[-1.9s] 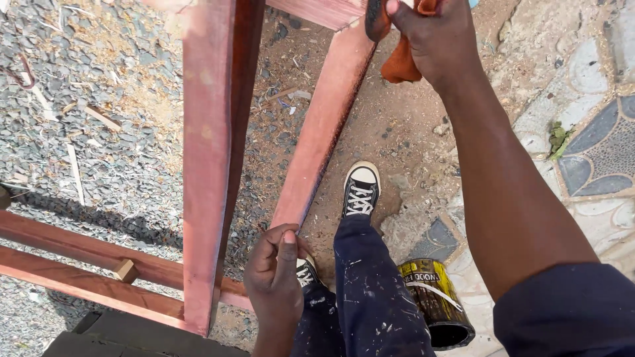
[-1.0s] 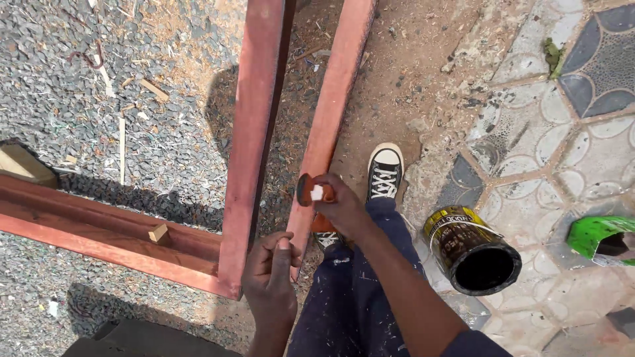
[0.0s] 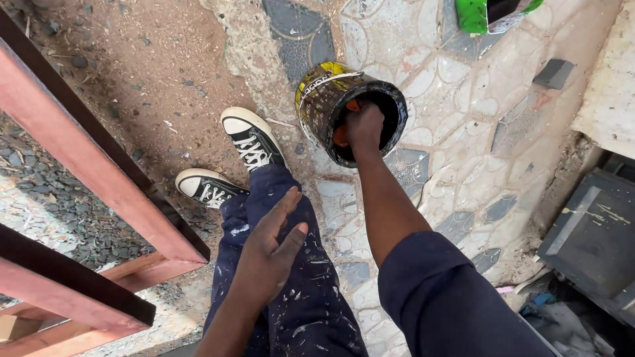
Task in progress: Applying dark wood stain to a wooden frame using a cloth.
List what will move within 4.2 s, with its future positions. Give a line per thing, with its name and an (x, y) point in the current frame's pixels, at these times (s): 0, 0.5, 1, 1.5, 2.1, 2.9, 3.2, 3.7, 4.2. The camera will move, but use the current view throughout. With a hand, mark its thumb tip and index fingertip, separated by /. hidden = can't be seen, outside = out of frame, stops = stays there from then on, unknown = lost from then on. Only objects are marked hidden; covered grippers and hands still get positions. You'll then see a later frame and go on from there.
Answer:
orange cloth staining pad: (346, 121) (363, 132) (367, 132) (350, 137) (415, 129) outside outside outside outside
yellow and black wood stain can: (350, 113) (350, 113) (350, 113) (350, 113) (345, 112) outside outside outside outside
left hand: (304, 226)/(293, 190) (297, 211)/(289, 175) (270, 211)/(269, 177) (182, 236)/(186, 200) (318, 152)/(305, 140) outside outside outside outside
right hand: (354, 115)/(353, 111) (364, 122)/(370, 117) (365, 123)/(370, 120) (343, 104)/(344, 105) (406, 140)/(414, 117) outside outside outside outside

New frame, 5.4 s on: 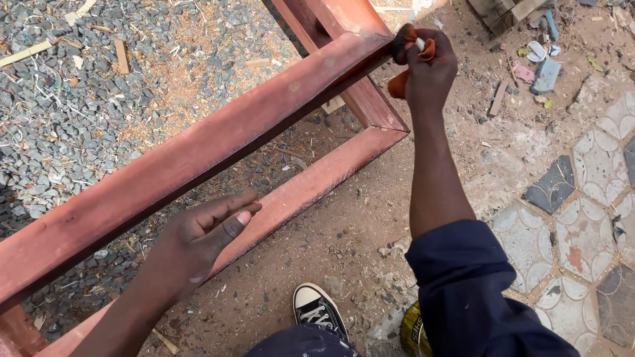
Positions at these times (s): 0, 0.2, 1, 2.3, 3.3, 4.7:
orange cloth staining pad: (408, 57) (390, 71) (392, 86) (251, 154) (332, 132) (120, 290)
left hand: (247, 216)/(258, 196) (240, 206)/(251, 190) (139, 234)/(162, 219) (85, 291)/(116, 247) (4, 320)/(44, 288) outside
right hand: (409, 48)/(410, 41) (385, 66)/(389, 58) (386, 76)/(397, 71) (243, 150)/(250, 150) (327, 117)/(344, 117) (144, 297)/(112, 279)

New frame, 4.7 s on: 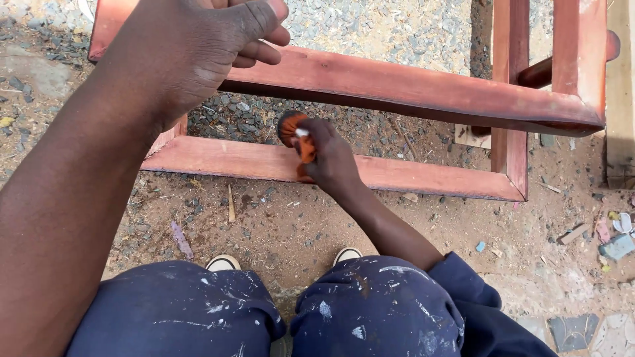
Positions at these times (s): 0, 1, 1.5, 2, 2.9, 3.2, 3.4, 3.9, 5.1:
orange cloth staining pad: (299, 141) outside outside outside outside outside outside (511, 343) (356, 110)
yellow and black wood stain can: (412, 353) (412, 353) outside outside outside outside outside outside hidden
left hand: (279, 8)/(281, 27) outside outside outside outside outside outside (632, 231)/(598, 236) (217, 78)/(223, 103)
right hand: (305, 159)/(304, 128) outside outside outside outside outside outside (528, 324)/(512, 321) (350, 115)/(359, 109)

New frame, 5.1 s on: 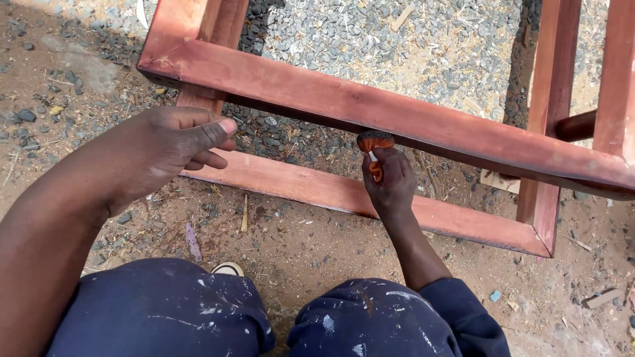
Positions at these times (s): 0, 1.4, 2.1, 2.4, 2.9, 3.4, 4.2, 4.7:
orange cloth staining pad: (374, 154) hidden (405, 178) (311, 148) (184, 106) (303, 127) (114, 79) (271, 154)
left hand: (234, 124)/(238, 143) outside (209, 63)/(220, 65) (92, 55)/(118, 52) outside/(22, 54) outside/(35, 44) outside/(9, 60) outside/(32, 28)
right hand: (368, 157)/(378, 154) (202, 152)/(208, 152) (410, 168)/(420, 170) (309, 143)/(323, 143) (165, 109)/(172, 101) (289, 114)/(305, 103) (107, 71)/(121, 59) (275, 146)/(267, 136)

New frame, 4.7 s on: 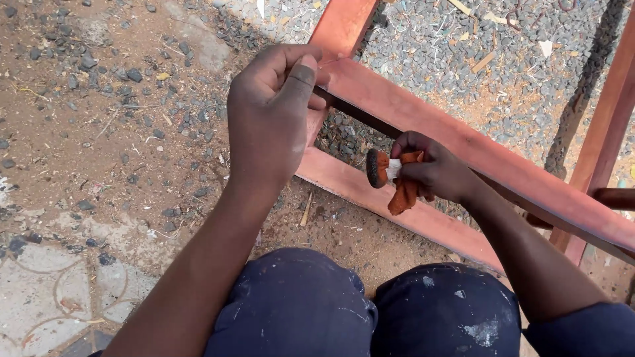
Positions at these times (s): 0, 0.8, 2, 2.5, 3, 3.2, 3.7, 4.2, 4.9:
orange cloth staining pad: (395, 177) outside outside outside outside outside outside (422, 296) (219, 177)
left hand: (308, 64)/(326, 57) outside outside outside outside outside outside outside (412, 293)/(399, 290)
right hand: (402, 170)/(395, 160) outside outside outside outside outside outside (429, 291)/(431, 289) (239, 178)/(243, 176)

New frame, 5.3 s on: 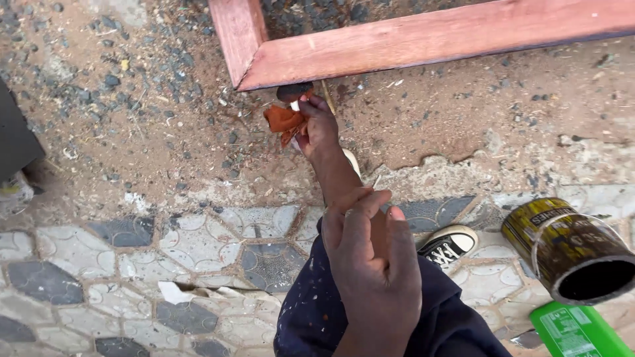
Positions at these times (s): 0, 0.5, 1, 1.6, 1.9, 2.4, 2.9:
orange cloth staining pad: (289, 111) (434, 91) outside outside outside outside outside
yellow and black wood stain can: (566, 250) (566, 250) (566, 250) (566, 250) (566, 250) (571, 249) outside
left hand: (395, 214)/(388, 194) (573, 203)/(548, 160) outside outside (615, 226)/(580, 206) (606, 250)/(598, 228) outside
right hand: (299, 101)/(306, 94) (452, 75)/(457, 72) outside outside outside outside outside

